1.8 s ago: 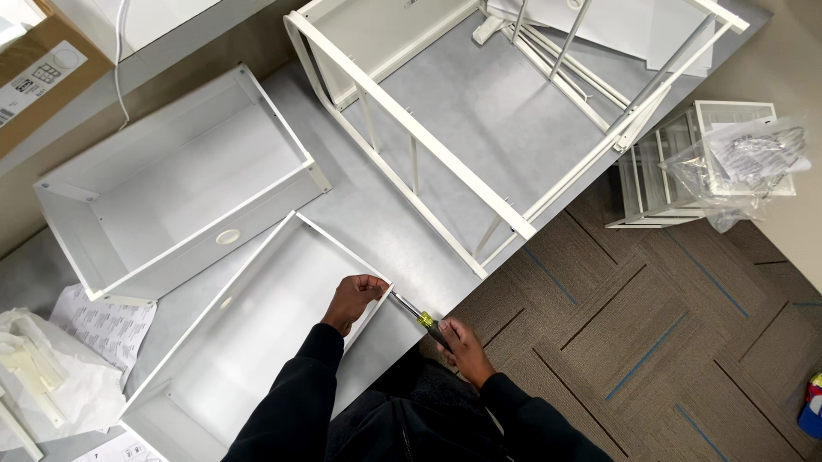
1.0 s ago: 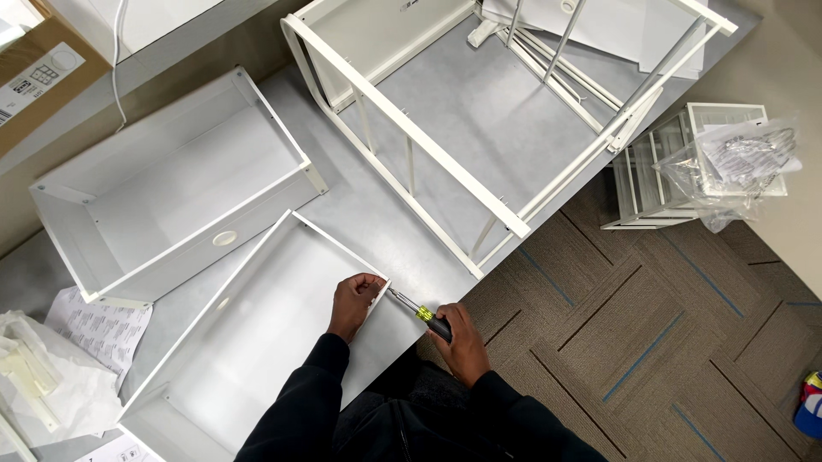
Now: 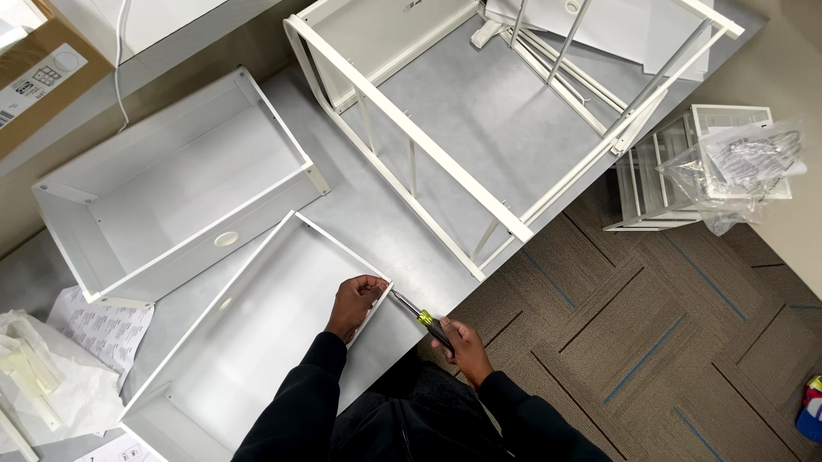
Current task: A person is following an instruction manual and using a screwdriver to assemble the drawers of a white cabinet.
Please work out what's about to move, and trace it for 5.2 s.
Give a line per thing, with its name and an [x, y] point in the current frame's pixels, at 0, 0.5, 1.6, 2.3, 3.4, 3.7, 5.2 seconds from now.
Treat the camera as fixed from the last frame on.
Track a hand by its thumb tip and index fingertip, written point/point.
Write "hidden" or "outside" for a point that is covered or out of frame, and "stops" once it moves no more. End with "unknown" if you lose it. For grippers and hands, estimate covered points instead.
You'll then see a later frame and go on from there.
right hand: [441, 325]/[434, 322] [432, 332]/[442, 319] [430, 331]/[442, 330] [451, 316]/[438, 323] [448, 320]/[450, 316] [455, 314]/[442, 315] [450, 328]/[453, 324]

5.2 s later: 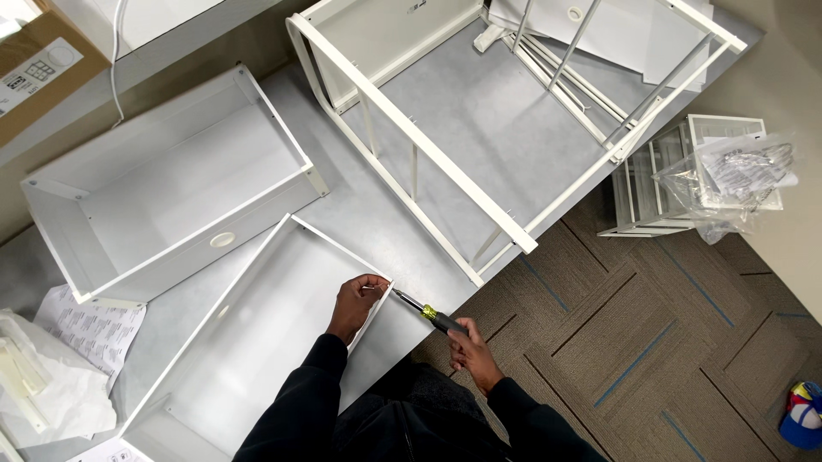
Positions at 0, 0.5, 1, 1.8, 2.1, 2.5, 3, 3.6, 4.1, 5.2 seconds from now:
shallow white drawer: [253, 348] [253, 349] [252, 348] [251, 348] [250, 349] [248, 350] [247, 353] [247, 355] [246, 356] [241, 365]
left hand: [384, 286]/[388, 288] [381, 286]/[387, 284] [383, 286]/[387, 284] [383, 284]/[387, 283] [384, 285]/[388, 284] [377, 287]/[385, 284] [387, 299]/[387, 284] [387, 297]/[387, 284] [386, 297]/[385, 284] [382, 303]/[383, 289]

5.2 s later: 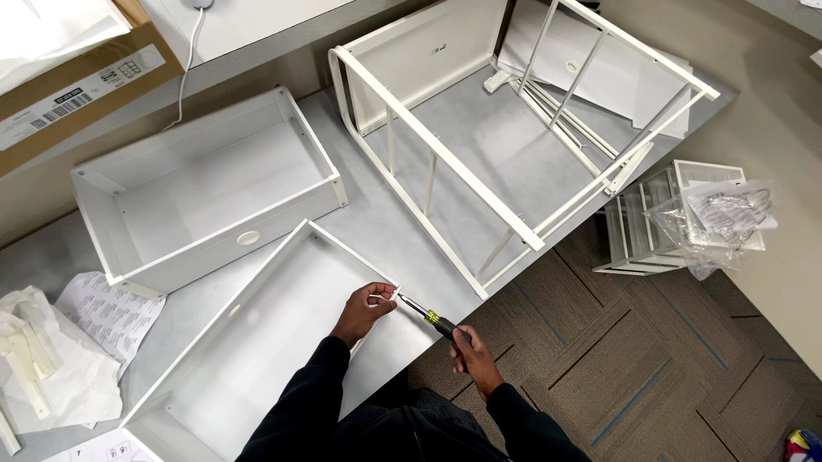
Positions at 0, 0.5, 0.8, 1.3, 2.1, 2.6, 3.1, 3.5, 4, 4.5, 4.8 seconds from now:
black and yellow screwdriver: [433, 317] [435, 346] [424, 349] [404, 375] [336, 429] outside outside outside outside outside outside
shallow white drawer: [263, 349] [273, 365] [277, 360] [236, 382] [233, 393] stops
left hand: [396, 304]/[397, 292] [373, 357]/[371, 325] [321, 408]/[332, 381] [253, 455]/[260, 427] outside outside outside outside outside outside outside
right hand: [454, 333]/[448, 333] [458, 362]/[443, 367] [440, 380]/[430, 367] [398, 419]/[395, 398] outside/[324, 453] outside outside outside outside outside outside

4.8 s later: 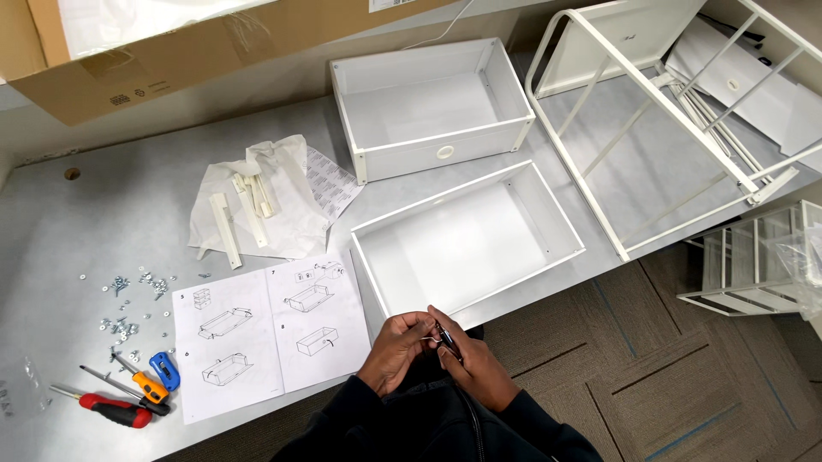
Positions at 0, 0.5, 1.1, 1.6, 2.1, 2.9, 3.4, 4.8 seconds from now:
black and yellow screwdriver: [451, 346] [463, 349] [512, 359] [576, 350] [606, 332] [616, 318] stops
shallow white drawer: [465, 248] [465, 248] [465, 248] [450, 246] [468, 241] [505, 247] [506, 250] [500, 268]
small silver screw: [430, 336] [454, 317] [509, 311] [576, 302] [596, 286] [605, 276] [607, 276] hidden
left hand: [434, 322]/[438, 324] [428, 324]/[436, 321] [470, 312]/[476, 314] [529, 284]/[534, 262] [543, 263]/[534, 256] [574, 256]/[560, 248] [578, 262]/[566, 253] [584, 288]/[577, 276]
right hand: [439, 353]/[432, 306] [450, 347]/[450, 309] [506, 340]/[508, 310] [574, 330]/[574, 304] [602, 312]/[594, 288] [610, 296]/[601, 273] [613, 295]/[602, 274] [609, 302]/[604, 277]

